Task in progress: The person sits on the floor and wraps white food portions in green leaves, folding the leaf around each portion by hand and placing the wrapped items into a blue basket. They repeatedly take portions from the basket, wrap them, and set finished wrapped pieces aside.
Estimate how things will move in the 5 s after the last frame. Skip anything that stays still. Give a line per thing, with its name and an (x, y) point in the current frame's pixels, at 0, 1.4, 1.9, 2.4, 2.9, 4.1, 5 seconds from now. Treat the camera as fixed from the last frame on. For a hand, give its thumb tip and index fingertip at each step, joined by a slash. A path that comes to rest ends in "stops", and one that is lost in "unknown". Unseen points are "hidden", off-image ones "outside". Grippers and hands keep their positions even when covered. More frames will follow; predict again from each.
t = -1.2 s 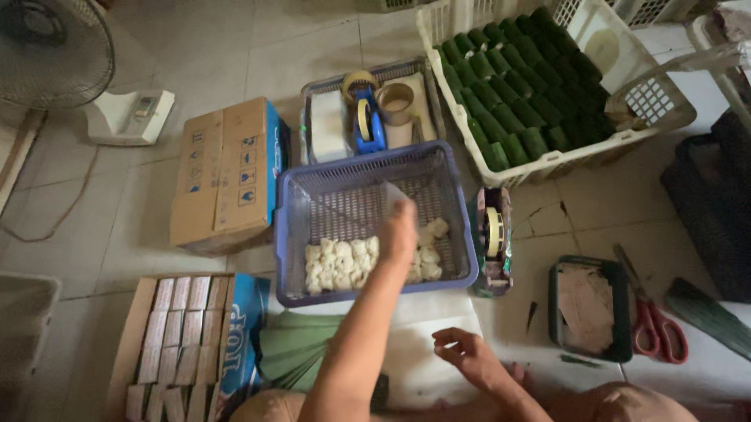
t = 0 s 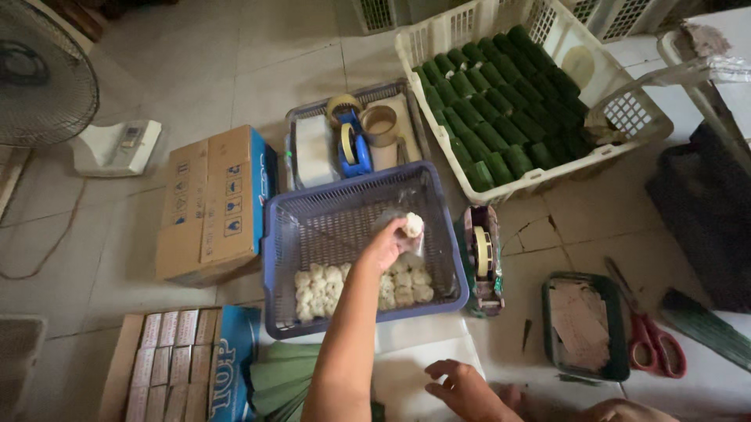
white food portion: (412, 224) (355, 358) (370, 361) (401, 363) (424, 365) (375, 393) hidden
clear plastic wrapping sheet: (406, 236) (368, 339) (380, 338) (423, 354) (421, 355) (371, 386) hidden
green leaf wrapper: hidden hidden hidden hidden (319, 358) (355, 383) (399, 338)
left hand: (408, 216)/(420, 218) (369, 366)/(343, 324) (396, 361)/(396, 339) (407, 347)/(400, 334) (275, 353)/(270, 340) (350, 353)/(384, 345) (388, 375)/(380, 335)
right hand: (430, 387)/(428, 373) (395, 357)/(397, 331) (395, 380)/(400, 346) (429, 362)/(426, 339) (438, 364)/(428, 347) (394, 385)/(394, 363) (400, 381)/(410, 346)

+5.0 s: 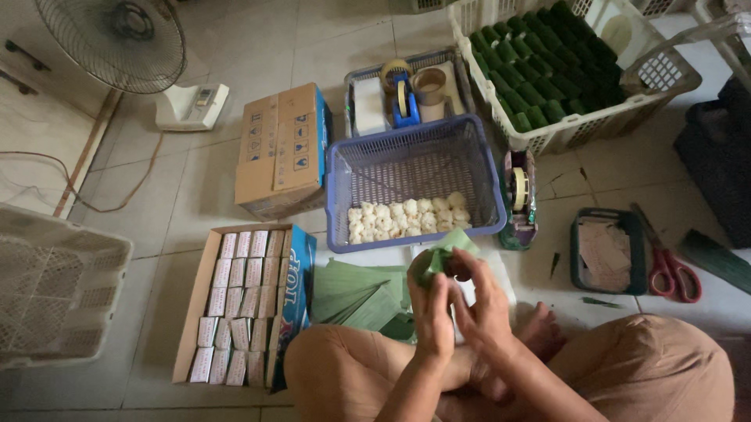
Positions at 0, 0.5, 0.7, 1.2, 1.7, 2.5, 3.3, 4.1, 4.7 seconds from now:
green leaf wrapper: (445, 256) (440, 286) (444, 300) (469, 276) (460, 269) (435, 268) (436, 291) (433, 291) (419, 298)
left hand: (437, 277)/(429, 252) (439, 289)/(424, 269) (441, 301)/(426, 286) (430, 262)/(401, 260) (415, 258)/(414, 253) (425, 275)/(416, 267) (447, 286)/(437, 271) (441, 287)/(435, 271) (425, 294)/(408, 271)
right hand: (447, 283)/(457, 253) (451, 293)/(454, 283) (450, 309)/(458, 290) (468, 272)/(475, 257) (453, 264)/(460, 245) (446, 271)/(453, 263) (521, 258)/(521, 255) (594, 270)/(604, 253) (461, 287)/(456, 275)

